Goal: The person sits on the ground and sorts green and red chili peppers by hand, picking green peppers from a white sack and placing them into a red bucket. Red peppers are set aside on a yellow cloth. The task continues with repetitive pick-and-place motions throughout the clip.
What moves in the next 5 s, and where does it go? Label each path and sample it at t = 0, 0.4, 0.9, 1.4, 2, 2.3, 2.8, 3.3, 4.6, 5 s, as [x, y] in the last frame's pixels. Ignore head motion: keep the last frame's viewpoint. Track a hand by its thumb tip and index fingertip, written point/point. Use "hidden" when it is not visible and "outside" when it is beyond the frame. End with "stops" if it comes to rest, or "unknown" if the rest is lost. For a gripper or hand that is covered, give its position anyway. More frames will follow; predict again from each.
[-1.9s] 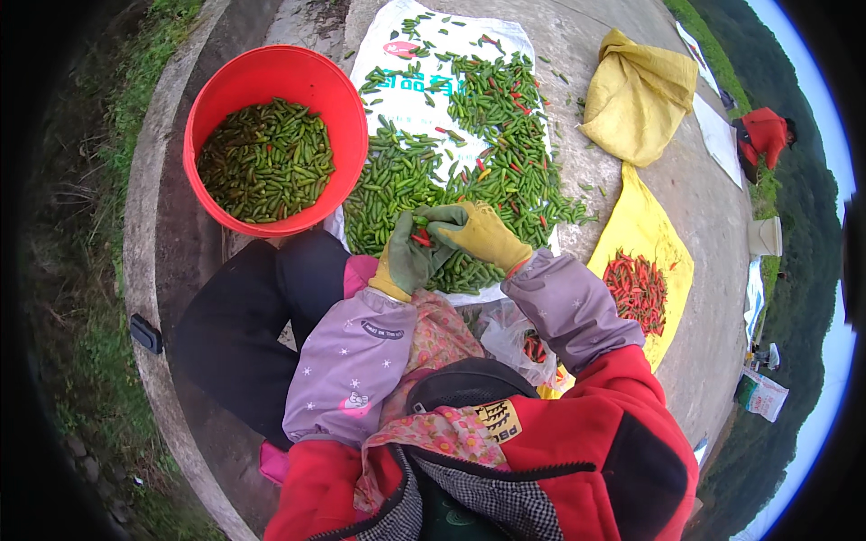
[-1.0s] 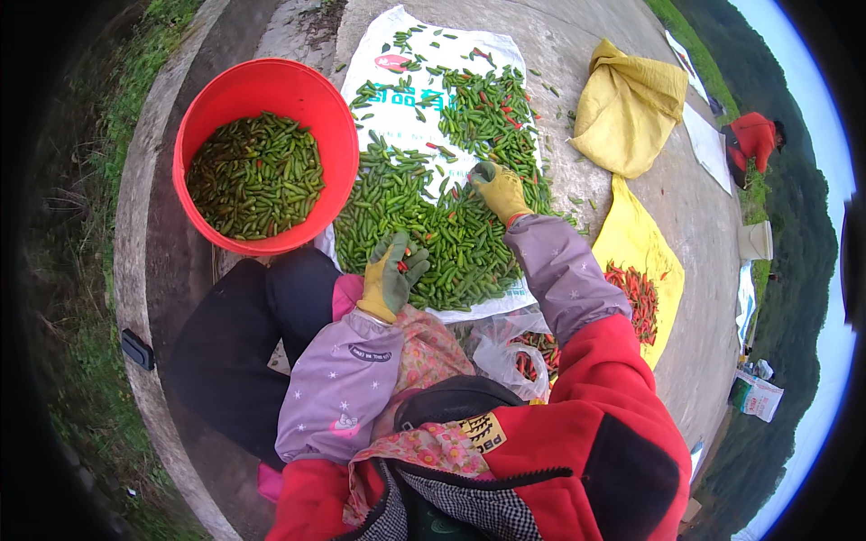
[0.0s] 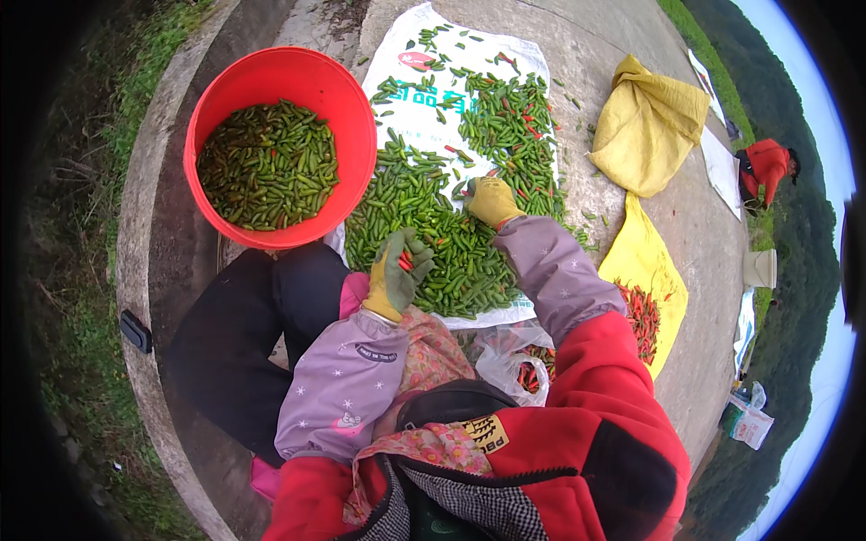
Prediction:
handful of red chili peppers: [405, 260] [412, 251] [407, 245] [528, 280] [624, 309] hidden hidden hidden hidden hidden
small red chili pepper: hidden hidden hidden hidden hidden hidden hidden [503, 230] [456, 240] [452, 248]
reddish-brown chili pepper: hidden hidden hidden hidden hidden hidden hidden [458, 266] [431, 251] [421, 254]
left hand: [395, 234]/[409, 233] [392, 230]/[412, 225] [387, 229]/[407, 222] [434, 237]/[439, 222] [479, 307]/[497, 283] [458, 253]/[469, 229] [405, 211]/[406, 187] [435, 233]/[438, 216] [420, 243]/[436, 232] [431, 259]/[427, 233]
right hand: [470, 197]/[475, 190] [440, 209]/[439, 195] [454, 152]/[453, 147] [445, 230]/[424, 234] [637, 295]/[630, 292] [614, 294]/[621, 286] [477, 248]/[496, 215] [517, 265]/[513, 243] [456, 251]/[446, 241] [445, 259]/[439, 248]

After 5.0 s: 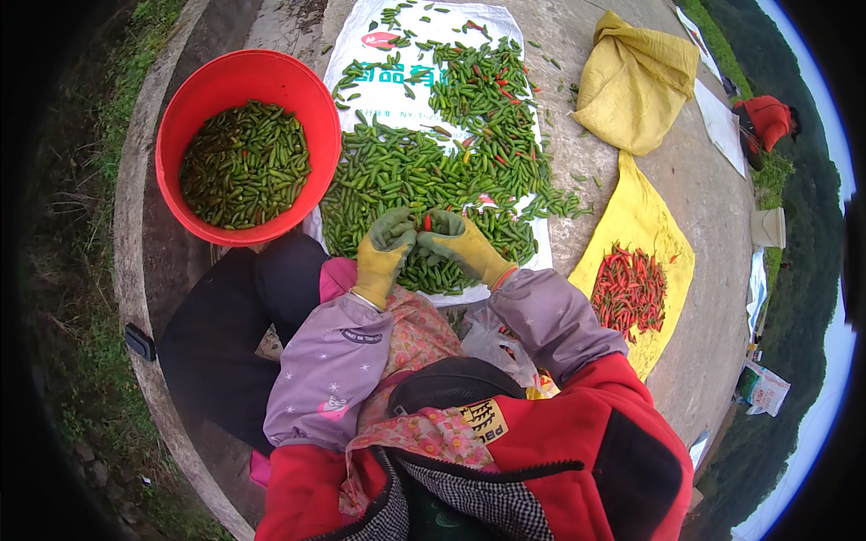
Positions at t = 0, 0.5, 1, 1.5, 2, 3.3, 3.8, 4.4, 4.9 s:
small red chili pepper: [428, 223] [477, 227] hidden hidden hidden hidden hidden hidden hidden
reddish-brown chili pepper: [399, 233] [454, 246] hidden hidden hidden hidden hidden hidden hidden
bright red chili pepper: hidden hidden hidden hidden hidden [436, 230] [414, 218] [411, 220] [475, 236]
slender red chili pepper: hidden hidden hidden hidden hidden [450, 205] [496, 210] [502, 205] [480, 254]
left hand: [411, 237]/[406, 211] [392, 221]/[394, 207] [439, 272]/[449, 246] [410, 238]/[416, 217] [419, 241]/[411, 225] [430, 238]/[429, 223] [413, 228]/[411, 219] [412, 230]/[410, 213] [472, 275]/[474, 243]
right hand: [422, 235]/[418, 225] [467, 239]/[460, 238] [552, 346]/[542, 327] [502, 174]/[510, 152] [449, 236]/[442, 208] [467, 203]/[466, 183] [497, 194]/[503, 184] [508, 205]/[503, 200] [489, 230]/[464, 232]

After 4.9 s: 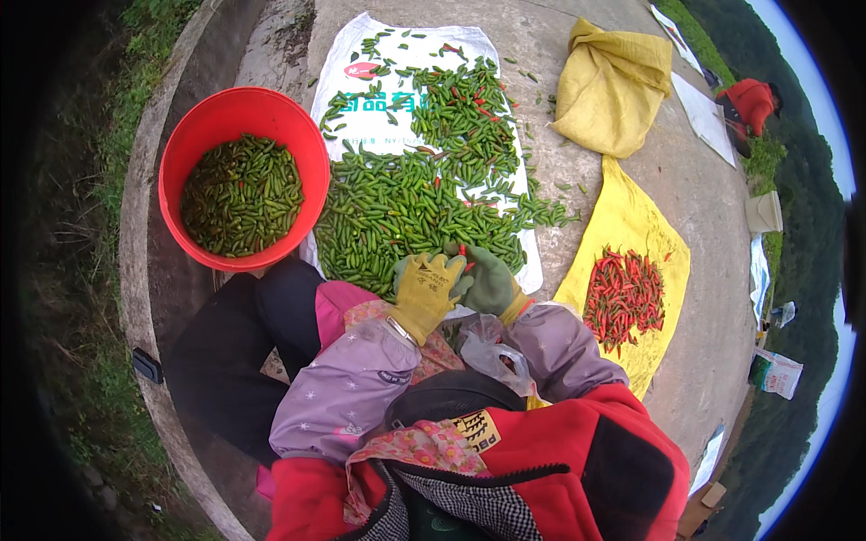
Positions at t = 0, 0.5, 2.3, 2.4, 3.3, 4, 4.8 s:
left hand: [462, 289]/[462, 258] [406, 255]/[405, 230] [376, 232]/[389, 215] [377, 232]/[389, 215] [388, 243]/[393, 220] [373, 234]/[391, 225] [400, 244]/[402, 229]
right hand: [476, 244]/[451, 248] [642, 265]/[639, 264] [446, 170]/[454, 162] [447, 174]/[455, 165] [434, 150]/[437, 146] [551, 378]/[542, 366] [460, 227]/[454, 206]

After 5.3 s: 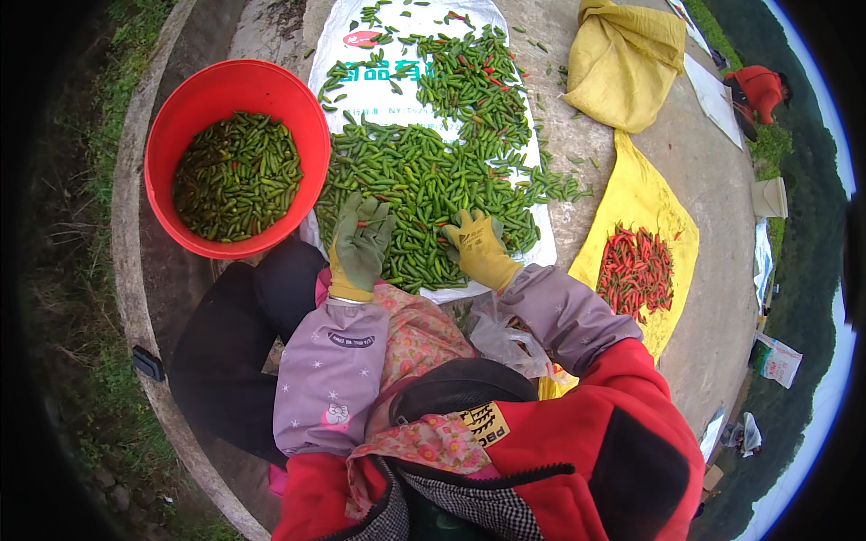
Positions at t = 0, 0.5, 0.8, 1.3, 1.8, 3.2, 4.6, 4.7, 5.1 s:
orange-red chili pepper: [363, 225] [357, 234] [359, 233] [361, 227] hidden [388, 240] hidden hidden hidden
handful of green chili peppers: hidden hidden hidden hidden hidden hidden [417, 176] [424, 173] [329, 133]
left hand: [350, 212]/[360, 196] [343, 216]/[352, 201] [344, 215]/[353, 203] [347, 213]/[357, 197] [333, 220]/[338, 199] [376, 217]/[401, 210] [419, 183]/[402, 164] [429, 178]/[413, 162] [335, 137]/[317, 121]
right hand: [452, 252]/[449, 231] [437, 223]/[442, 209] [425, 234]/[433, 214] [429, 227]/[434, 211] [421, 230]/[423, 210] [409, 244]/[408, 218] [433, 171]/[434, 159] [443, 168]/[439, 161] [351, 126]/[347, 111]

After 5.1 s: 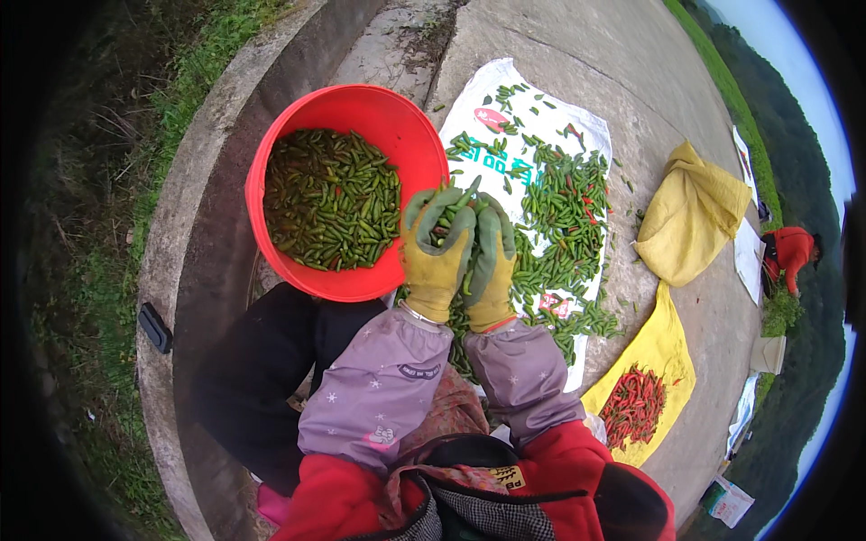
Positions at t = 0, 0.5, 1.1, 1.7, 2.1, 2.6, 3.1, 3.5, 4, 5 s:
handful of green chili peppers: hidden hidden [498, 336] [503, 314] [397, 200] hidden hidden hidden hidden hidden
handful of green chili peppers: hidden hidden hidden hidden hidden [508, 269] [506, 248] [515, 261] hidden hidden
left hand: [463, 226]/[452, 202] [461, 256]/[434, 210] [458, 361]/[468, 294] [510, 337]/[499, 276] [404, 235]/[373, 169] [485, 284]/[482, 245] [510, 266]/[502, 233] [524, 261]/[515, 236] [330, 188]/[299, 153] [443, 338]/[452, 277]
right hand: [481, 223]/[479, 204] [493, 256]/[508, 224] [516, 361]/[548, 311] [521, 300]/[519, 286] [416, 179]/[407, 170] [558, 277]/[562, 267] [520, 272]/[530, 252] [512, 267]/[528, 247] [380, 266]/[404, 220] [514, 328]/[539, 303]

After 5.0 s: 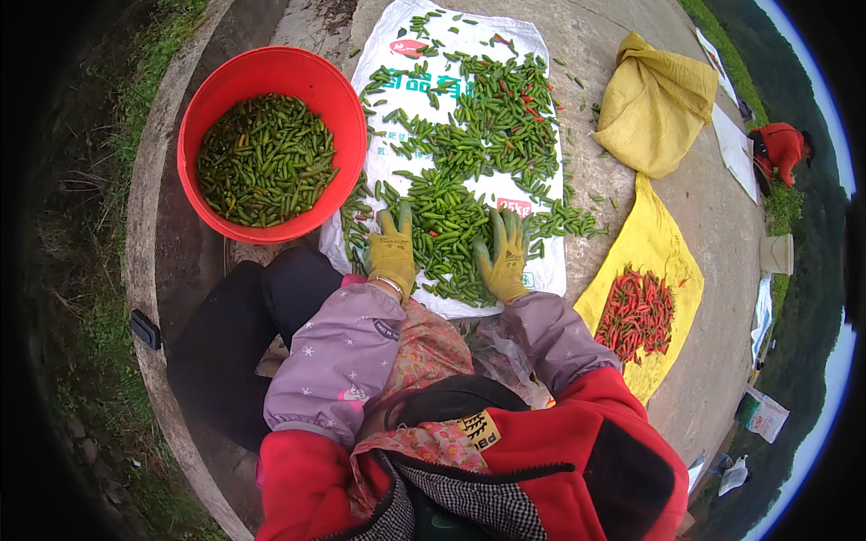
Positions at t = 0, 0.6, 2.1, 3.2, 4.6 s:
handful of green chili peppers: [447, 243] [456, 220] hidden hidden hidden
handful of green chili peppers: hidden hidden [440, 242] [304, 162] hidden
left hand: [409, 269]/[401, 205] [465, 253]/[444, 197] [430, 278]/[416, 211] [329, 187]/[284, 135] [439, 180]/[432, 147]
right hand: [478, 243]/[497, 211] [471, 205]/[463, 196] [455, 236]/[454, 216] [299, 148]/[297, 140] [536, 131]/[536, 118]

